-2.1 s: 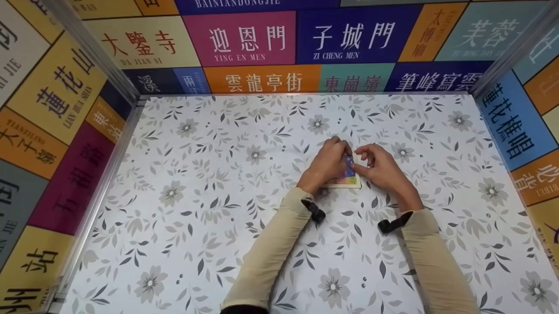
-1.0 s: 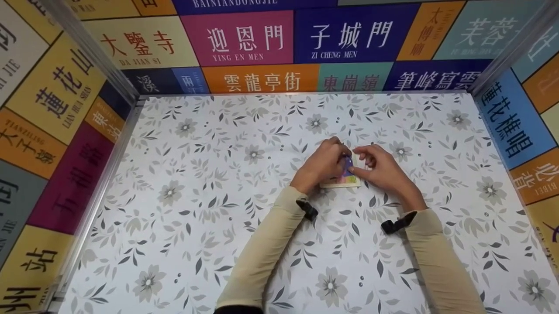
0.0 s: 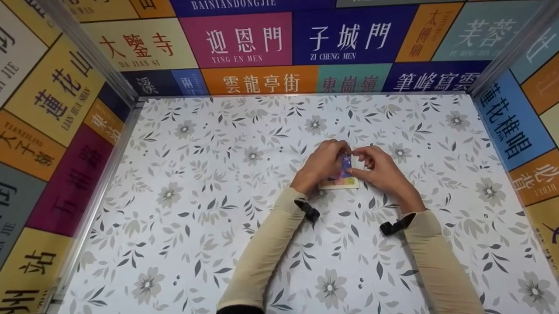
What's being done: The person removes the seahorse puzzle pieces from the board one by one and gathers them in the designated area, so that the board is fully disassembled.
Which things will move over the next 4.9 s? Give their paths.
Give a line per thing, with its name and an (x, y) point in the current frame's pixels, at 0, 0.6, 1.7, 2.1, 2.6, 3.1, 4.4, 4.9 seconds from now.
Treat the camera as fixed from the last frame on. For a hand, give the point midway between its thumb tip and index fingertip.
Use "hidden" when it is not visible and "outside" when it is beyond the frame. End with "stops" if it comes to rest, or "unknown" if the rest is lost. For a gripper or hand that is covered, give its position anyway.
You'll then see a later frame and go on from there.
blue corner puzzle piece with white bubbles: (347, 160) (345, 161) (321, 146) (302, 152) (304, 157) (305, 158) hidden hidden
left hand: (349, 152) (350, 154) (324, 141) (306, 146) (308, 151) (309, 153) (325, 153) (340, 157)

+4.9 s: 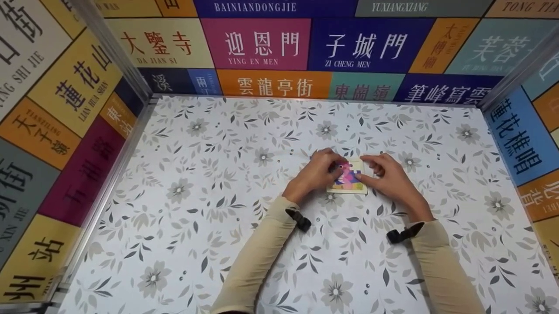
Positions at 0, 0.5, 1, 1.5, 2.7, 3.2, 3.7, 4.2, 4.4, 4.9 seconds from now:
pink seahorse head puzzle piece: (345, 166) (345, 166) (345, 166) (345, 166) (345, 165) (344, 165) (337, 158) (318, 153) (311, 154) (303, 160)
left hand: (350, 163) (354, 163) (354, 163) (353, 163) (351, 160) (350, 159) (342, 153) (322, 149) (314, 149) (307, 154)

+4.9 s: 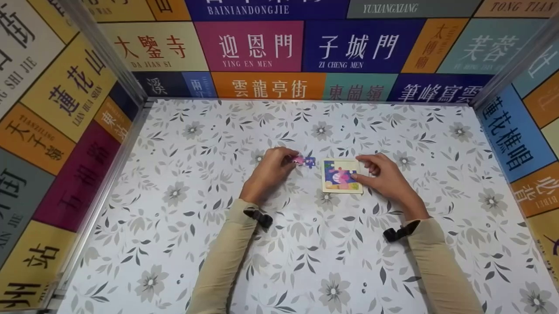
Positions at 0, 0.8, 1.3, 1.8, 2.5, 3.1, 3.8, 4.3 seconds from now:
left hand: (302, 155) (302, 157) (302, 155) (324, 163) (339, 166) (339, 167) (338, 163) (337, 162)

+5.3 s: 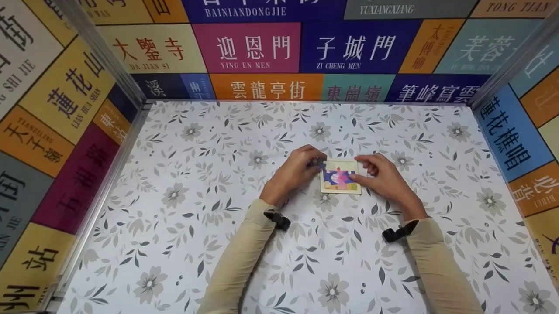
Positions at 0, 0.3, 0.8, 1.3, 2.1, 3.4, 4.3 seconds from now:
teal and blue corner puzzle piece: (317, 162) (308, 159) (283, 157) stops
left hand: (328, 158) (318, 155) (297, 151) (285, 153) (286, 154) (296, 155) (349, 169)

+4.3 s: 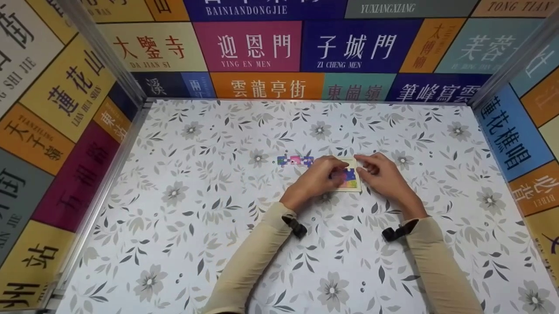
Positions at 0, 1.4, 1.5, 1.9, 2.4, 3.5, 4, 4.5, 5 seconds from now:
dark blue edge puzzle piece: (351, 174) (351, 174) (351, 174) (351, 174) (350, 175) (346, 169) (333, 165) (315, 169) (310, 173)
left hand: (350, 168) (355, 170) (354, 171) (354, 170) (355, 169) (352, 163) (339, 161) (320, 165) (312, 170)

